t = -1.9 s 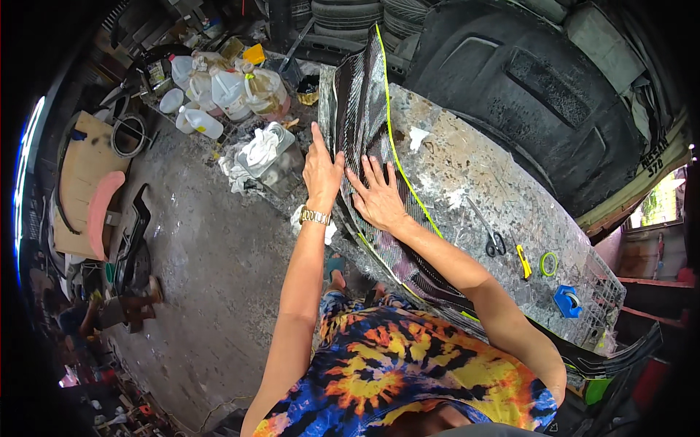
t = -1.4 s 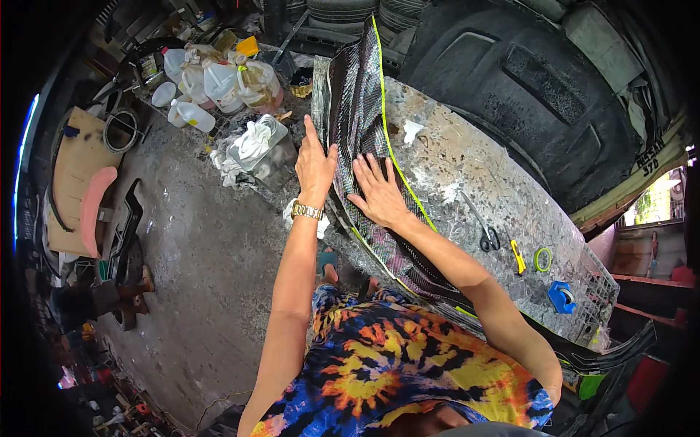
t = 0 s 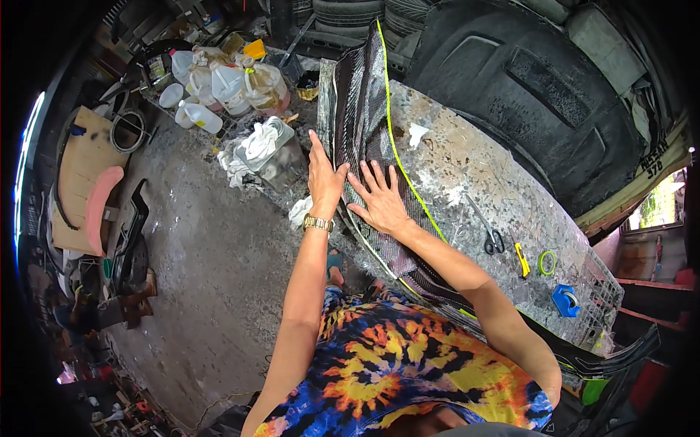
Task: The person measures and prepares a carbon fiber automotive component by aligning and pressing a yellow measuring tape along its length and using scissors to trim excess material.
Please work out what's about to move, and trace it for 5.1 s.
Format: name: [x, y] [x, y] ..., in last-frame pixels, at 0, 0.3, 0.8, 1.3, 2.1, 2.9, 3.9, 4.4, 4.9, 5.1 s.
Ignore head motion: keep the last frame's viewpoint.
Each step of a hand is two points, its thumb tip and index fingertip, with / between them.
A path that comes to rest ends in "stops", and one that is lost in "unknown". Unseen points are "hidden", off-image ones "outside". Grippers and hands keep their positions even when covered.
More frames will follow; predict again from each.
carbon fiber sheet with yellow-taped edge: [394, 215] [396, 219] [398, 224] [397, 221] [396, 228] [396, 233] [407, 236] [404, 234] stops
left hand: [346, 166]/[307, 132] [345, 164]/[306, 129] [347, 164]/[309, 129] [345, 166]/[308, 131] [346, 164]/[310, 130] [346, 163]/[308, 127] [380, 228]/[380, 221] [379, 232]/[386, 225] [376, 225]/[384, 221] [376, 223]/[383, 219]
right hand: [349, 206]/[351, 173] [349, 213]/[350, 179] [367, 208]/[371, 173] [366, 221]/[377, 185] [361, 216]/[364, 183] [358, 227]/[359, 195] [380, 272]/[396, 250] [378, 273]/[389, 256] [407, 245]/[408, 241] [406, 244]/[408, 240]

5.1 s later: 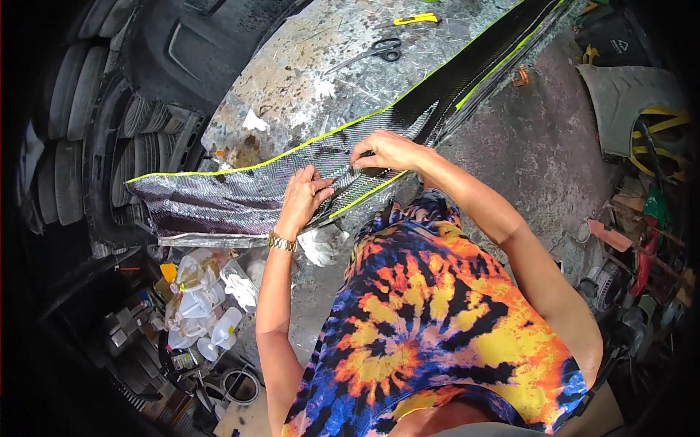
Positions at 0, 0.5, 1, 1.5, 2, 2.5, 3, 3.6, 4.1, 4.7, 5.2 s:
left hand: [331, 192]/[329, 182] [333, 191]/[330, 180] [330, 196]/[325, 183] [323, 199]/[319, 188] [322, 203]/[317, 187] [318, 204]/[313, 187] [314, 205]/[310, 187] [316, 202]/[311, 178] [318, 226]/[316, 206] [318, 228]/[316, 207] [321, 232]/[312, 212]
right hand: [356, 168]/[354, 163] [350, 170]/[353, 162] [341, 188]/[347, 171] [332, 194]/[341, 175] [333, 201]/[336, 179] [333, 201]/[335, 177] [328, 200]/[332, 176] [334, 200]/[336, 175] [335, 198]/[339, 172] [332, 193]/[328, 171] [342, 212]/[308, 204]

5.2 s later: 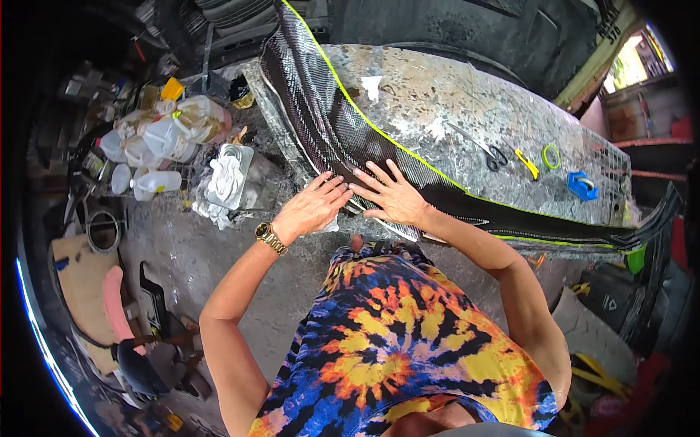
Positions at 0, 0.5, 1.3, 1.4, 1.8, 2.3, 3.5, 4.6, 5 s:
carbon fiber sheet with yellow-taped edge: [394, 184] [382, 183] [370, 184] [371, 181] [382, 177] [380, 175] [395, 193] [380, 189] [386, 193]
left hand: [337, 209]/[350, 190] [331, 176]/[282, 170] [319, 172]/[273, 173] [323, 172]/[276, 172] [330, 169]/[285, 169] [333, 168]/[288, 166] [325, 166]/[282, 161] [329, 219]/[341, 201] [330, 225]/[349, 206]
right hand: [365, 214]/[352, 182] [355, 220]/[344, 185] [312, 166]/[316, 164] [314, 165]/[317, 163] [319, 160]/[329, 161] [317, 142]/[323, 145] [372, 205]/[351, 177] [396, 223]/[399, 218] [403, 245]/[402, 258]

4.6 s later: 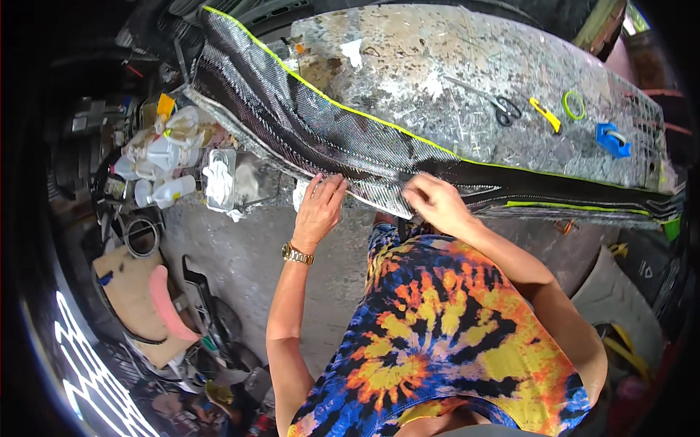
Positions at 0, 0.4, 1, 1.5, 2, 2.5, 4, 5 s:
carbon fiber sheet with yellow-taped edge: [383, 162] [392, 164] [406, 161] [403, 163] [404, 162] [404, 162] [404, 160] [377, 167]
left hand: [335, 200]/[344, 180] [337, 207]/[353, 185] [361, 208]/[372, 184] [355, 208]/[370, 184] [353, 206]/[368, 183] [355, 203]/[368, 181] [351, 197]/[364, 179] [332, 192]/[336, 203]
right hand: [404, 197]/[407, 191] [416, 218]/[418, 231] [440, 200]/[443, 214] [428, 211]/[436, 227] [430, 212]/[437, 223] [431, 214]/[441, 225] [396, 207]/[376, 178] [375, 219]/[353, 189]

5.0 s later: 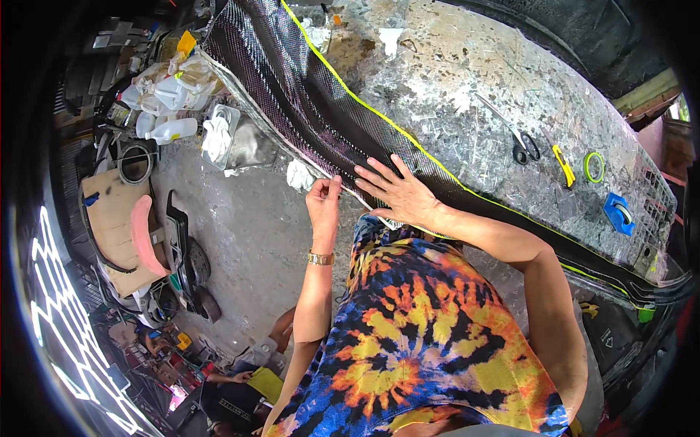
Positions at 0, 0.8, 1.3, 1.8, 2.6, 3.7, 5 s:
carbon fiber sheet with yellow-taped edge: [388, 164] [384, 168] [385, 165] [402, 166] [400, 155] [414, 157] [410, 169]
left hand: [337, 176]/[338, 188] [348, 184]/[326, 178] [356, 186]/[330, 178] [365, 175]/[337, 168] [350, 159]/[298, 149] [343, 152]/[289, 142] [316, 141]/[333, 110]

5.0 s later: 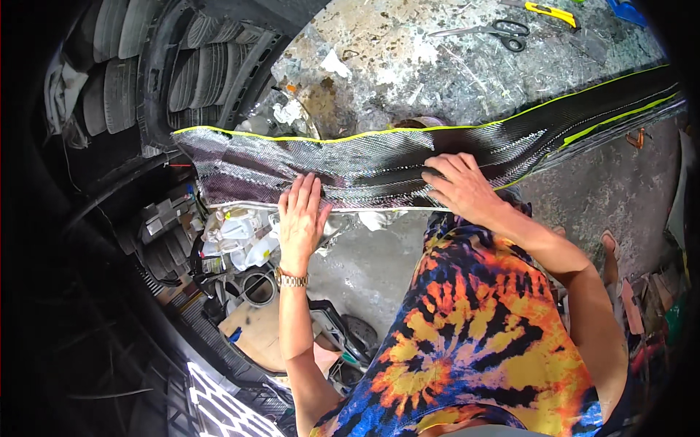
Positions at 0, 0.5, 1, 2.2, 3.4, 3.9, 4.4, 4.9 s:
carbon fiber sheet with yellow-taped edge: [416, 166] [430, 181] [403, 193] [405, 199] [393, 196] [406, 196] [404, 191] [403, 185]
left hand: [330, 207]/[319, 179] [379, 233]/[370, 200] [363, 241]/[354, 206] [326, 231]/[334, 214] [312, 227]/[311, 203] [324, 225]/[322, 201] stops
right hand: [431, 195]/[428, 179] [422, 259]/[414, 247] [413, 262]/[402, 249] [394, 251]/[389, 241] [357, 248]/[341, 217] [350, 242]/[331, 206] [353, 234]/[336, 199] [354, 225]/[332, 195]

